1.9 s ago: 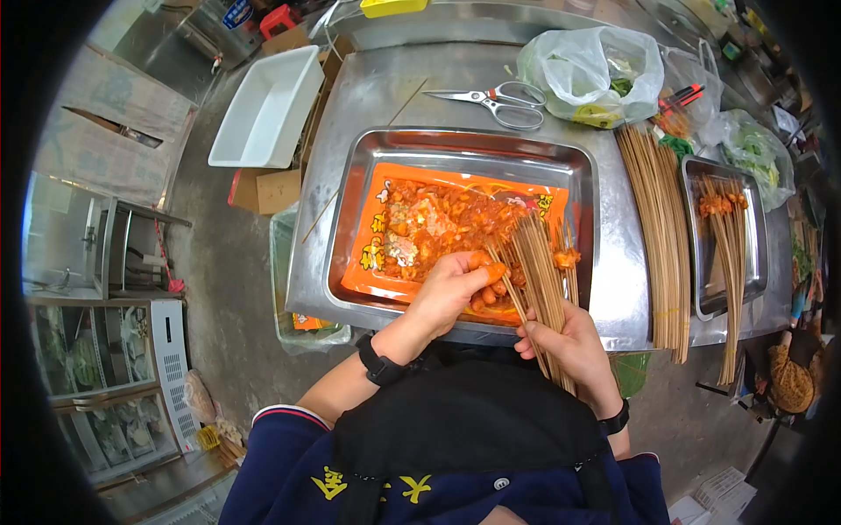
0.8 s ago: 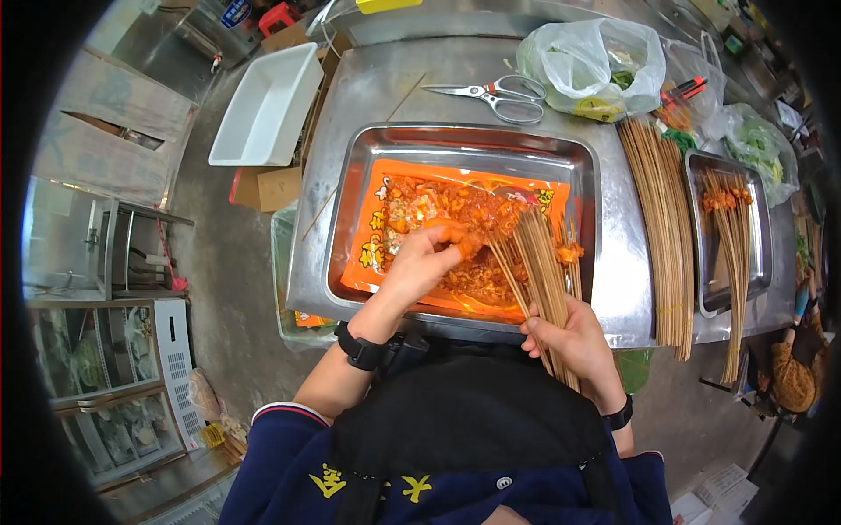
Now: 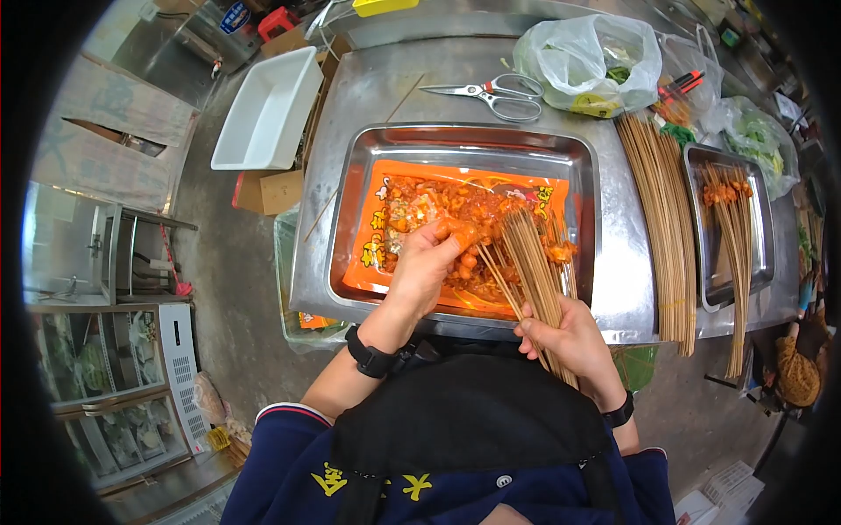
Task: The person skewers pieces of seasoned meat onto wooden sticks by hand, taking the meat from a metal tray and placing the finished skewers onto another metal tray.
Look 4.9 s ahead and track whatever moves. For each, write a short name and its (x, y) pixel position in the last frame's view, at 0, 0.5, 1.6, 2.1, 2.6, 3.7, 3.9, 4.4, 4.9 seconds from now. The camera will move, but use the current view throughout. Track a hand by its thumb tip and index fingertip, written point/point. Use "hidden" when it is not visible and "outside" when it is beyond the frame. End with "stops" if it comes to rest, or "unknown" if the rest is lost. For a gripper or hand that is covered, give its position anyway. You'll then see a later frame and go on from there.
piece of seasoned meat: (465, 234) (490, 258) (498, 258) (511, 267) (514, 271) hidden hidden hidden hidden
piece of seasoned meat: hidden hidden hidden hidden hidden hidden (468, 255) (448, 240) (455, 229)
left hand: (466, 234)/(477, 232) (486, 254)/(497, 255) (498, 252)/(500, 254) (504, 260)/(507, 273) (487, 259)/(491, 261) (446, 245)/(445, 231) (467, 276)/(461, 264) (455, 252)/(458, 248) (447, 224)/(463, 226)

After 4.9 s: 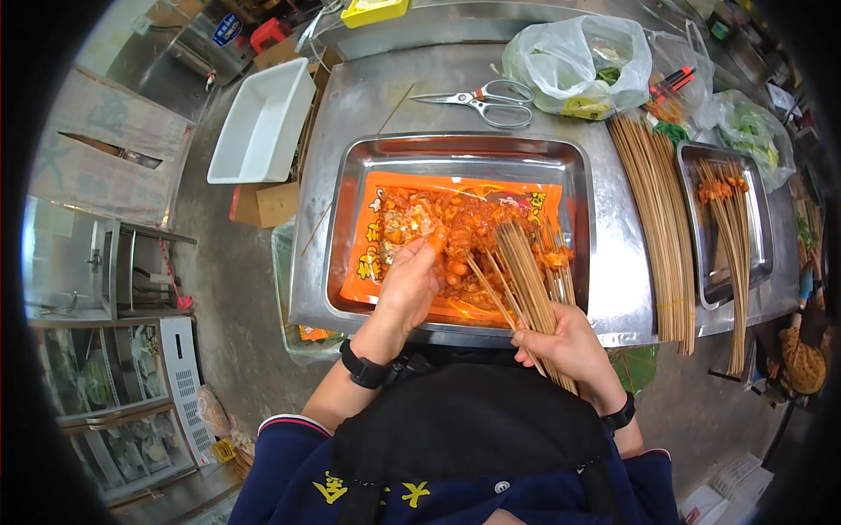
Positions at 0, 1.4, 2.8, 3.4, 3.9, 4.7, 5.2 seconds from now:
piece of seasoned meat: (448, 240) (488, 264) (494, 270) (498, 276) (505, 276) (495, 279) (495, 280)
piece of seasoned meat: hidden hidden hidden hidden (400, 247) (434, 245) (457, 247)
left hand: (440, 235)/(456, 237) (499, 263)/(503, 268) (476, 260)/(489, 257) (484, 266)/(492, 264) (412, 261)/(414, 250) (426, 246)/(433, 240) (448, 248)/(457, 233)

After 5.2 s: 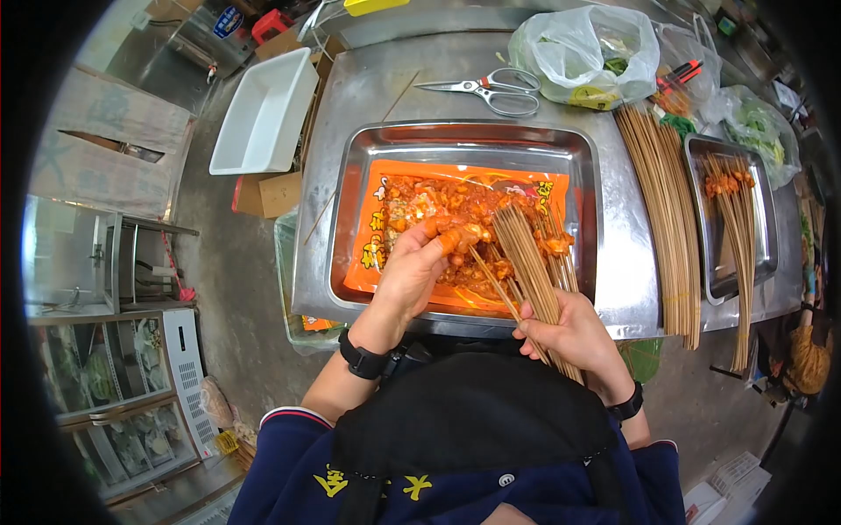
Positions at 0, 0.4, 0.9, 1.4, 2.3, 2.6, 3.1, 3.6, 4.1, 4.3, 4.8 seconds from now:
piece of seasoned meat: (464, 235) (471, 234) (453, 226) (465, 238) (468, 238) (469, 239) (479, 246) (503, 267) (512, 276) (509, 280) (509, 259)
left hand: (455, 236)/(464, 221) (460, 240)/(472, 231) (455, 234)/(462, 219) (469, 250)/(476, 232) (452, 229)/(466, 223) (452, 233)/(463, 222) (461, 238)/(473, 228) (482, 261)/(496, 260) (481, 258)/(488, 256) (495, 262)/(502, 260) (509, 244)/(517, 245)

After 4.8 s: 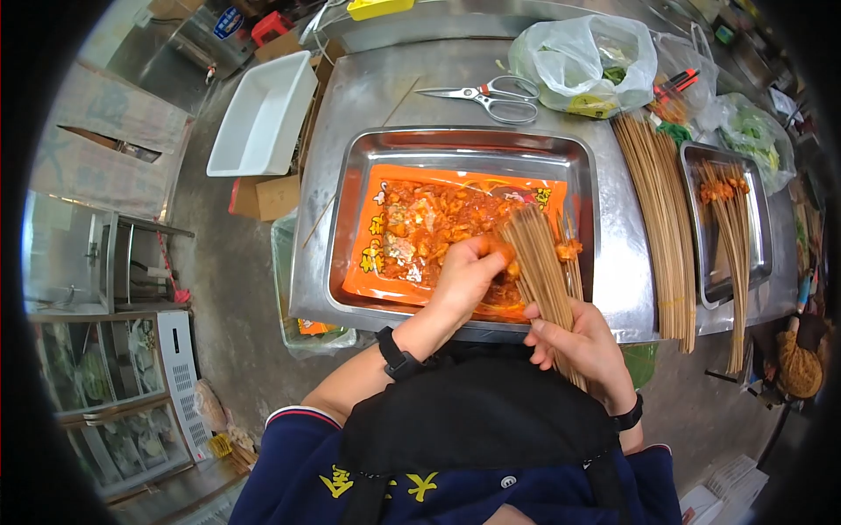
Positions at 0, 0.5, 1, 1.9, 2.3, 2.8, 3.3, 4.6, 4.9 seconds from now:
piece of seasoned meat: hidden hidden hidden (448, 252) (443, 242) (453, 235) (458, 238) stops
left hand: (508, 250)/(516, 250) (509, 259)/(513, 261) (483, 256)/(488, 253) (450, 264)/(440, 250) (450, 247)/(456, 238) (444, 230)/(456, 223) (454, 240)/(464, 225) stops
right hand: (540, 324)/(532, 316) (531, 313)/(519, 305) (531, 313)/(530, 309) (530, 315)/(529, 309) (525, 318)/(525, 313) stops

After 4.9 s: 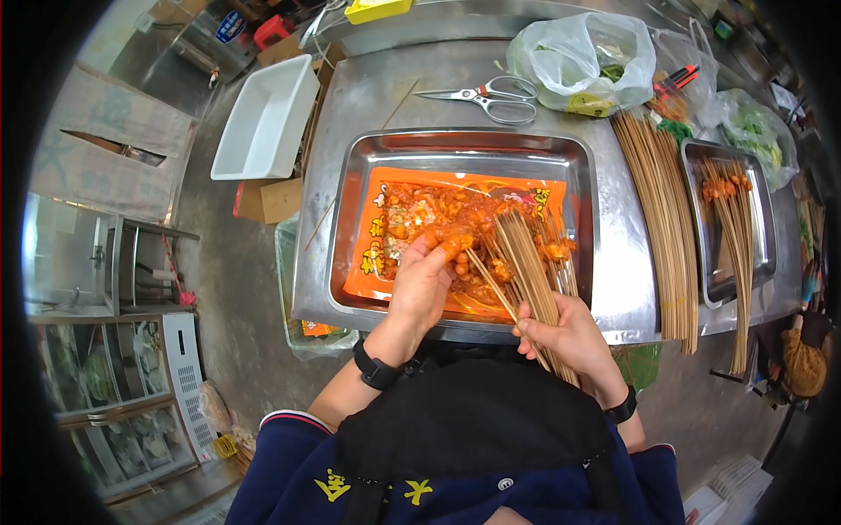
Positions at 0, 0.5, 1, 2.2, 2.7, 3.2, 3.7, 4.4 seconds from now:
piece of seasoned meat: (459, 238) (439, 234) (462, 243) (455, 234) (457, 239) (452, 240) (458, 247) (459, 242)
left hand: (456, 239)/(464, 225) (446, 238)/(450, 225) (460, 241)/(469, 234) (440, 234)/(446, 223) (449, 239)/(453, 223) (440, 235)/(443, 224) (455, 247)/(464, 235) (451, 239)/(458, 223)

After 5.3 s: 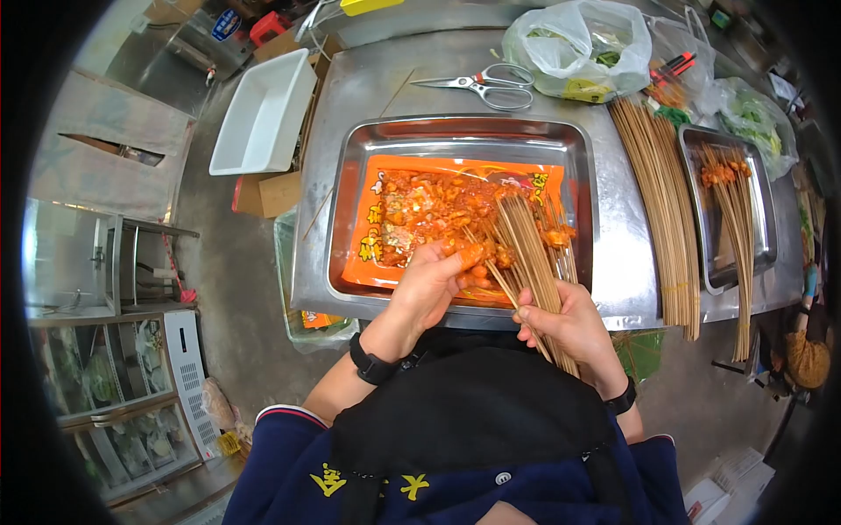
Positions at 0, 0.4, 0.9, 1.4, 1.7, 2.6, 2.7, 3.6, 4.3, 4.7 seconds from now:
bundle of wooden skewers: (536, 280) (540, 279) (534, 275) (532, 269) (529, 272) (554, 272) (553, 274) (531, 277) stops
piece of seasoned meat: (480, 251) (497, 265) (496, 239) (493, 241) (492, 243) hidden hidden hidden hidden hidden
piece of seasoned meat: hidden hidden hidden hidden hidden (400, 222) (412, 226) (436, 215) (445, 219) (452, 216)
left hand: (472, 246)/(483, 242) (493, 261)/(501, 258) (503, 234)/(506, 232) (489, 236)/(499, 236) (489, 237)/(497, 233) (398, 231)/(396, 218) (414, 239)/(411, 229) (428, 208)/(445, 209) (440, 212)/(452, 206) (446, 217)/(454, 206)
right hand: (523, 311)/(522, 303) (526, 309)/(526, 301) (529, 305)/(521, 296) (524, 299)/(514, 289) (521, 299)/(512, 291) (539, 301)/(541, 295) (537, 303)/(539, 297) (518, 313)/(520, 308) stops

